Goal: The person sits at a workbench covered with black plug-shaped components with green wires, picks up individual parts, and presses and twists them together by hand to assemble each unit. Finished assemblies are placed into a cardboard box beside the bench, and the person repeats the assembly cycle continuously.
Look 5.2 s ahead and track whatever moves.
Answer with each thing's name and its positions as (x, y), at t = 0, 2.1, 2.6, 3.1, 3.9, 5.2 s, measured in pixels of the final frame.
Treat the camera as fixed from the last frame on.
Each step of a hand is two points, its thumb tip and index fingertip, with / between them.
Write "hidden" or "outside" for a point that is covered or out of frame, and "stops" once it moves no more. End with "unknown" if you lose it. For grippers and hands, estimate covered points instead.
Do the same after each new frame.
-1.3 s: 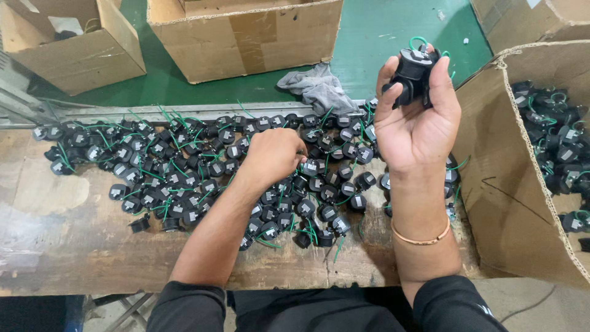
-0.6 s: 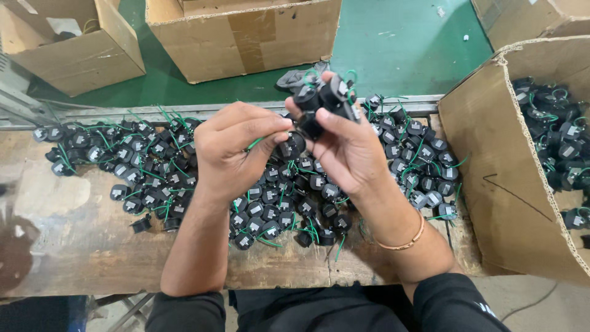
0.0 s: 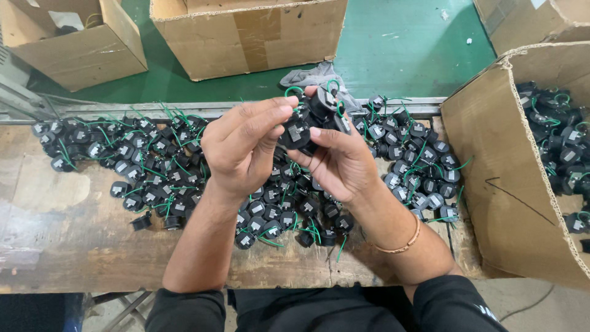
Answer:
bunch of black components with green wires: (326, 109) (582, 105) hidden hidden hidden hidden
left hand: (286, 120)/(286, 106) (311, 124)/(307, 104) (299, 134)/(293, 115) (310, 157)/(317, 131) (306, 137)/(311, 136) (290, 132)/(290, 129)
right hand: (315, 133)/(311, 92) outside unknown

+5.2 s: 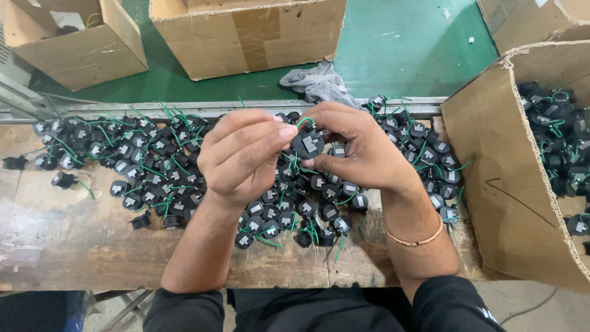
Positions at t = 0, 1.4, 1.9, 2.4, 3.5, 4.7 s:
black component with green wire: (308, 144) (346, 116) (335, 122) (335, 139) hidden hidden
black component with green wire: hidden hidden (295, 128) (314, 139) (343, 116) (326, 136)
black component with green wire: hidden hidden hidden hidden (254, 152) (302, 140)
left hand: (287, 132)/(287, 129) (267, 148)/(272, 144) (271, 121)/(283, 115) (296, 128)/(301, 113) (254, 149)/(250, 143) (294, 147)/(289, 131)
right hand: (307, 168)/(297, 132) (325, 132)/(341, 97) (313, 142)/(308, 78) (302, 161)/(299, 130) (321, 125)/(316, 104) (300, 165)/(299, 125)

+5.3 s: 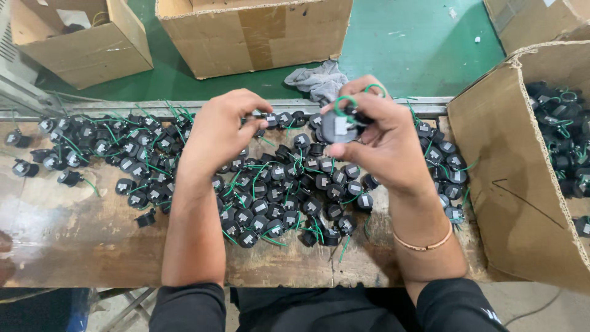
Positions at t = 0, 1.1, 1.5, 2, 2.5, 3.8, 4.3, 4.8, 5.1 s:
black component with green wire: (365, 115) (311, 125) hidden hidden hidden hidden hidden hidden hidden
black component with green wire: (338, 126) (340, 133) (331, 155) (335, 150) (367, 145) (422, 119) (419, 119) (414, 107) (363, 101)
black component with green wire: hidden (295, 153) (293, 155) (302, 143) (327, 138) (386, 104) (384, 105) (385, 87) (347, 88)
black component with green wire: hidden hidden hidden hidden hidden hidden hidden (276, 94) (297, 106)
left hand: (268, 129)/(268, 115) (289, 126)/(284, 117) (291, 125)/(288, 116) (304, 135)/(284, 123) (281, 147)/(275, 135) (271, 160)/(268, 147) (275, 154)/(283, 146) (270, 98)/(271, 84) (282, 102)/(282, 93)
right hand: (329, 153)/(333, 110) (319, 143)/(295, 107) (295, 179)/(289, 142) (295, 169)/(301, 129) (318, 167)/(326, 121) (392, 133)/(395, 91) (389, 133)/(389, 90) (396, 104)/(384, 74) (345, 97)/(339, 69)

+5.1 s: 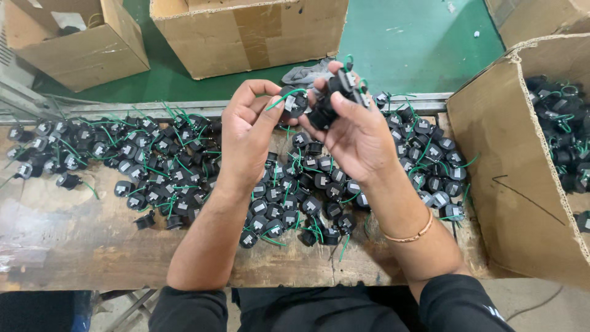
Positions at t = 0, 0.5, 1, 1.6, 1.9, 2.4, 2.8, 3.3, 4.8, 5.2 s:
black component with green wire: (360, 99) (348, 110) (359, 115) (362, 127) (368, 131) (368, 127) (363, 136) (362, 148) hidden hidden
black component with green wire: (344, 86) (330, 97) (338, 99) (344, 107) (347, 116) (351, 118) (343, 125) (344, 132) hidden hidden
black component with green wire: (294, 105) (302, 111) (314, 129) (313, 128) (318, 140) (330, 151) (315, 143) (309, 148) hidden hidden
left hand: (279, 101)/(278, 92) (304, 114)/(290, 105) (292, 131)/(298, 118) (309, 148)/(299, 129) (320, 164)/(307, 143) (331, 174)/(317, 151) (326, 143)/(298, 133) (320, 143)/(292, 135) (300, 158)/(307, 159) (298, 144)/(305, 141)
right hand: (342, 95)/(336, 66) (321, 113)/(318, 88) (325, 116)/(324, 87) (323, 134)/(337, 88) (333, 142)/(338, 105) (350, 141)/(338, 112) (333, 150)/(333, 111) (317, 161)/(329, 119) unknown

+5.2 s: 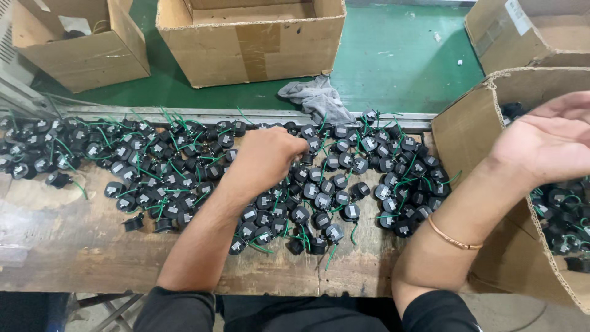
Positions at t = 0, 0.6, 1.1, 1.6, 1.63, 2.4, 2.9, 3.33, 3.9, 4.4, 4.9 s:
black component with green wire: hidden (287, 169) (311, 161) (308, 157) (309, 157) (360, 124) (348, 128) (307, 164) hidden hidden hidden
black component with green wire: hidden hidden hidden hidden hidden hidden (293, 152) (290, 163) (302, 158) (462, 86) hidden
left hand: (291, 155)/(298, 153) (279, 152)/(290, 147) (282, 149)/(292, 143) (309, 148)/(294, 125) (310, 149)/(295, 125) (294, 140)/(284, 126) (287, 143)/(295, 143) (271, 129)/(277, 120) (310, 144)/(303, 119) (277, 152)/(265, 139) (279, 142)/(280, 137)

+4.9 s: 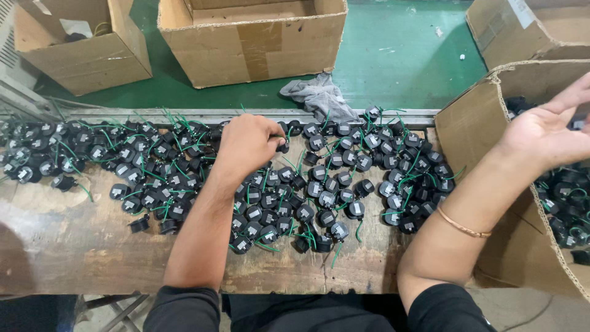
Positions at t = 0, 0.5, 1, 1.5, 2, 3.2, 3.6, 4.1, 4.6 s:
black component with green wire: (281, 145) (291, 142) (314, 131) (339, 120) (337, 128) (333, 129) hidden hidden hidden
black component with green wire: hidden hidden hidden hidden (264, 136) (312, 129) (347, 112) (306, 152) (315, 143)
black component with green wire: hidden hidden hidden hidden hidden hidden (247, 141) (289, 156) (301, 146)
left hand: (282, 141)/(282, 136) (280, 117)/(285, 109) (304, 132)/(311, 118) (274, 133)/(279, 119) (267, 125)/(274, 122) (275, 121)/(263, 113) (251, 132)/(250, 128) (292, 123)/(294, 112) (305, 142)/(293, 132)
right hand: outside (290, 163)/(276, 123) (311, 149)/(310, 128) (320, 130)/(329, 106) (318, 142)/(310, 96) (294, 148)/(320, 117) (319, 118)/(324, 88) (284, 178)/(275, 135) (298, 165)/(291, 136)

